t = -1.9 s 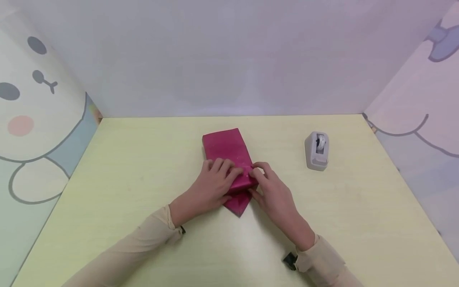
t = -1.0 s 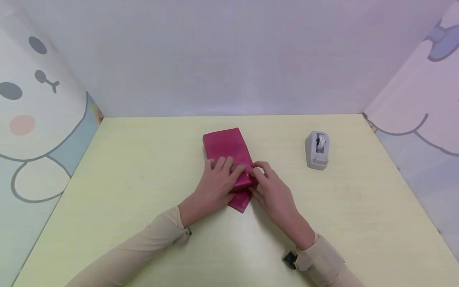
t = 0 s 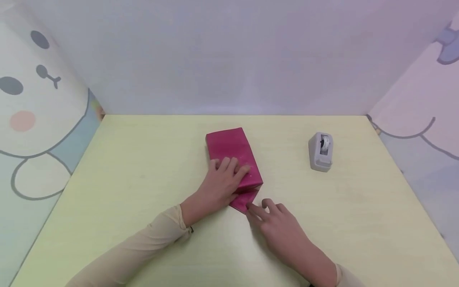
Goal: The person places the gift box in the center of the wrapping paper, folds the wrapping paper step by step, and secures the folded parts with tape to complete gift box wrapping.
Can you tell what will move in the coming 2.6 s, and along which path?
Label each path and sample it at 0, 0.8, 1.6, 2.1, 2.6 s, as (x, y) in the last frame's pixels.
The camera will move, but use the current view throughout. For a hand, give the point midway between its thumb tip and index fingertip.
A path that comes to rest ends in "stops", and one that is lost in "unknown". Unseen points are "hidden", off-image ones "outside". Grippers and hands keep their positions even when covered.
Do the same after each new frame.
left hand: (242, 181) (242, 181) (242, 181) (241, 191) (241, 186)
right hand: (256, 220) (249, 220) (248, 212) (245, 205) (245, 195)

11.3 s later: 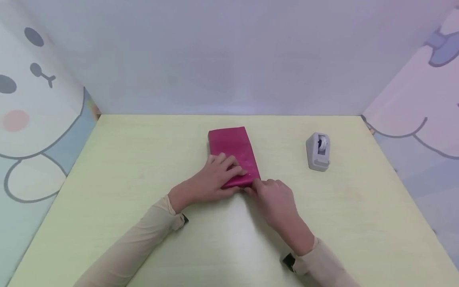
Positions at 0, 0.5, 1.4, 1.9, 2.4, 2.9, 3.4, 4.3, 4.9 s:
gift box in magenta wrapping paper: (234, 158) (234, 158) (233, 158) (233, 157) (233, 158) (231, 171) (236, 176) (246, 191) (246, 192)
left hand: (241, 184) (244, 184) (213, 193) (205, 193) (204, 197) (198, 181) (215, 181) (221, 202) (227, 184)
right hand: (251, 194) (251, 194) (239, 182) (239, 182) (239, 182) (247, 194) (257, 173) (267, 208) (269, 184)

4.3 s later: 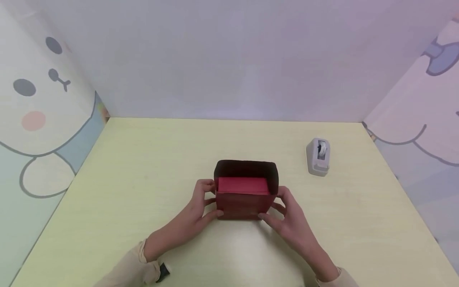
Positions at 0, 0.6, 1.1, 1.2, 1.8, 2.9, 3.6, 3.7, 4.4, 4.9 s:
left hand: (220, 201) (226, 183) (224, 174) (223, 174) (220, 173) (227, 181) (255, 196) stops
right hand: (265, 209) (267, 185) (266, 174) (267, 174) (267, 175) (267, 176) (269, 182) (270, 188) (271, 185) (282, 167)

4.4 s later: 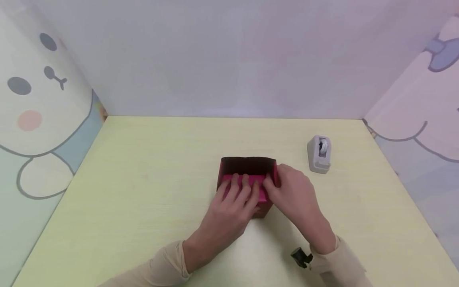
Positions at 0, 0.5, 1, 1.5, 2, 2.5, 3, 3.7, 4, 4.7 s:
left hand: (258, 196) (259, 196) (262, 196) (263, 197) (261, 197) (261, 195) (248, 198) (244, 198) (244, 199) (249, 200)
right hand: (274, 184) (286, 166) (277, 190) (283, 180) (281, 180) (288, 165) (273, 180) (267, 186) (278, 170) (283, 177)

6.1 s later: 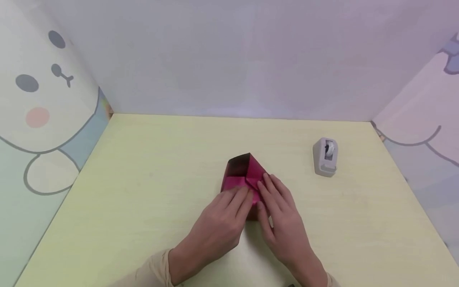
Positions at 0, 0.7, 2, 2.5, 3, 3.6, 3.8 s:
left hand: (249, 201) (255, 198) (258, 194) (229, 197) (227, 187) (239, 187) (241, 189)
right hand: (259, 195) (271, 191) (269, 203) stops

